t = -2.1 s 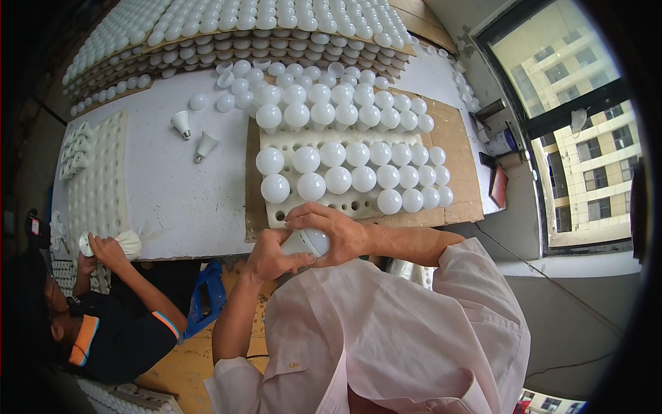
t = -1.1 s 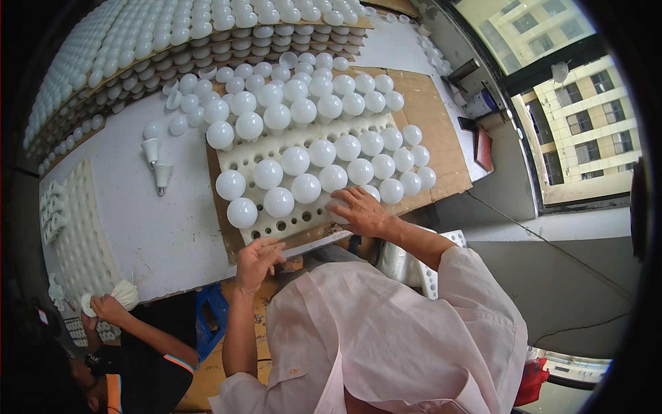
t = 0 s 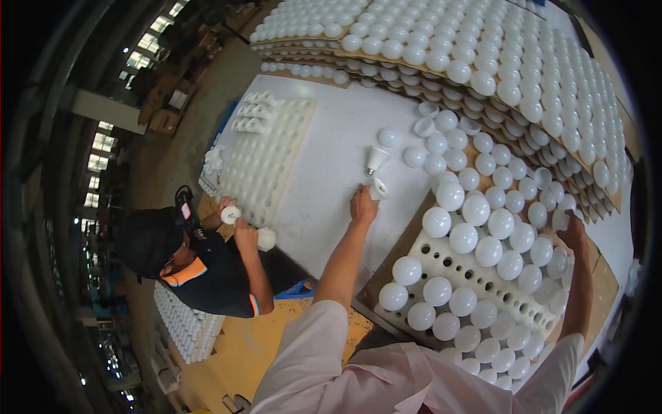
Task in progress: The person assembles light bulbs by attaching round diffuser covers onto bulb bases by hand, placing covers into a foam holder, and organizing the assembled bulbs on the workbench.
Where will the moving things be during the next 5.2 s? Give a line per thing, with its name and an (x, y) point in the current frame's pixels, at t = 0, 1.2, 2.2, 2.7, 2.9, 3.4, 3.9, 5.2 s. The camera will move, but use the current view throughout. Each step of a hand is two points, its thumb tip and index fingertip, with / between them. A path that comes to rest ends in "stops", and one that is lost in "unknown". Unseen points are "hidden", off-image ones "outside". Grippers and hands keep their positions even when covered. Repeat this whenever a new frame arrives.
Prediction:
white LED bulb base: (379, 188) (317, 328) (354, 367) (346, 371) (343, 370) (337, 384) (390, 358) hidden
round white diffuser cover: (563, 219) (497, 236) (400, 358) (379, 361) (373, 362) (368, 380) (427, 348) hidden
left hand: (379, 203)/(366, 186) (337, 332)/(341, 310) (362, 365)/(380, 348) (356, 372)/(369, 356) (355, 372)/(369, 356) (355, 381)/(368, 366) (380, 328)/(394, 330) (369, 176)/(357, 167)
right hand: (561, 233)/(567, 211) (494, 258)/(503, 220) (391, 380)/(405, 333) (363, 373)/(374, 345) (362, 372)/(368, 344) (352, 377)/(352, 370) (405, 360)/(425, 334) (530, 217)/(534, 194)

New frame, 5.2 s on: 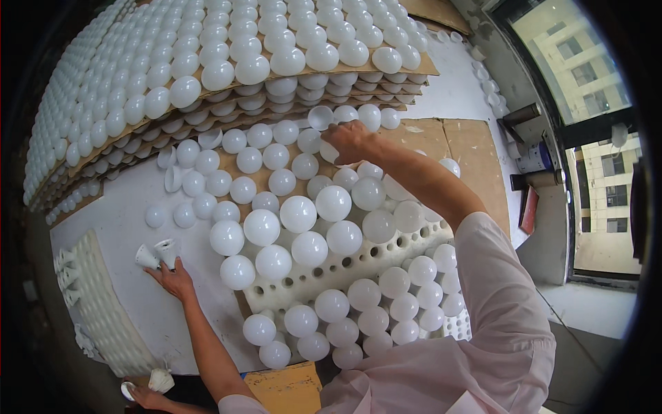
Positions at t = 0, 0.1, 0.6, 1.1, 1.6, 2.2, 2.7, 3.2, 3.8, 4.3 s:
white LED bulb base: (167, 253) (166, 263) outside hidden hidden outside hidden hidden outside hidden
round white diffuser cover: (332, 147) (340, 134) (376, 280) (319, 402) (306, 413) (311, 409) outside outside (320, 390) (320, 368)
left hand: (175, 259)/(161, 260) (178, 268)/(169, 268) (239, 349)/(217, 322) (309, 412)/(307, 395) outside/(297, 399) outside/(301, 401) outside/(312, 406) outside/(315, 403) (278, 388)/(293, 374) (207, 340)/(192, 331)
right hand: (339, 162)/(326, 138) (345, 150)/(342, 123) (396, 308)/(357, 236) outside/(298, 373) outside/(286, 386) (319, 413)/(285, 397) outside outside (320, 395)/(304, 382) (326, 367)/(308, 364)

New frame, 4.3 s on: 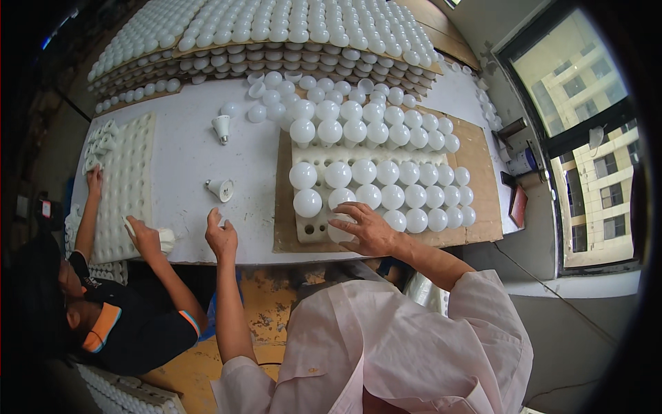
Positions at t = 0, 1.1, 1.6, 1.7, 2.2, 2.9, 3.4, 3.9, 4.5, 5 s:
white assembled light bulb: (394, 221) (394, 221) (394, 221) (394, 221) (394, 221) (394, 221) (394, 221) (394, 221) (394, 221) (371, 226)
round white diffuser cover: (366, 227) (366, 227) (366, 227) (366, 227) (366, 227) (366, 227) (366, 227) (366, 227) (366, 227) (343, 228)
round white diffuser cover: (341, 228) (340, 231) (340, 231) (340, 231) (340, 231) (340, 231) (340, 231) (340, 231) (340, 231) (318, 234)
white LED bulb base: (220, 189) (230, 194) (306, 190) (315, 201) (312, 248) (311, 283) (320, 279) hidden hidden hidden
round white diffuser cover: hidden (385, 96) (370, 157) (359, 176) (343, 209) (327, 260) (326, 251) (306, 227) (290, 229) (266, 235)
left hand: (224, 223)/(214, 210) (235, 221)/(222, 213) (307, 223)/(307, 207) (318, 229)/(319, 215) (319, 258)/(321, 241) (325, 284)/(319, 271) (322, 268)/(326, 270) (287, 257)/(290, 254) (305, 246)/(287, 230) (279, 248)/(265, 232)
right hand: (343, 241)/(331, 221) (386, 94)/(385, 83) (387, 162)/(367, 132) (374, 192)/(353, 153) (352, 242)/(329, 200) (328, 289)/(304, 261) (330, 282)/(315, 251) (315, 248)/(293, 226) (444, 241)/(456, 232) (434, 233)/(444, 215)

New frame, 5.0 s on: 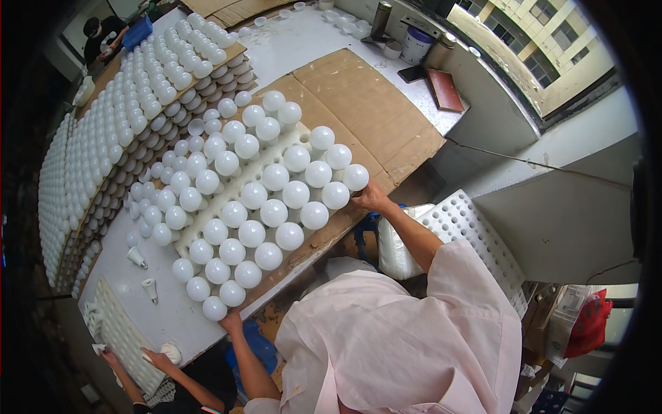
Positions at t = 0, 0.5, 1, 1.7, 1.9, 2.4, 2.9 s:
round white diffuser cover: (214, 307) (212, 311) (220, 309) (223, 322) (222, 323) (223, 323) (230, 321)
left hand: (239, 302)/(221, 298) (233, 304)/(222, 302) (236, 302)/(225, 301) (215, 284)/(216, 282) (222, 279)/(223, 278) (239, 275)/(239, 272) (220, 293)/(219, 291)
right hand: (353, 201)/(353, 175) (349, 198)/(345, 178) (356, 197)/(354, 178) (316, 140)/(322, 143) (316, 149)/(321, 148) (316, 149)/(315, 149) (322, 140)/(320, 144)

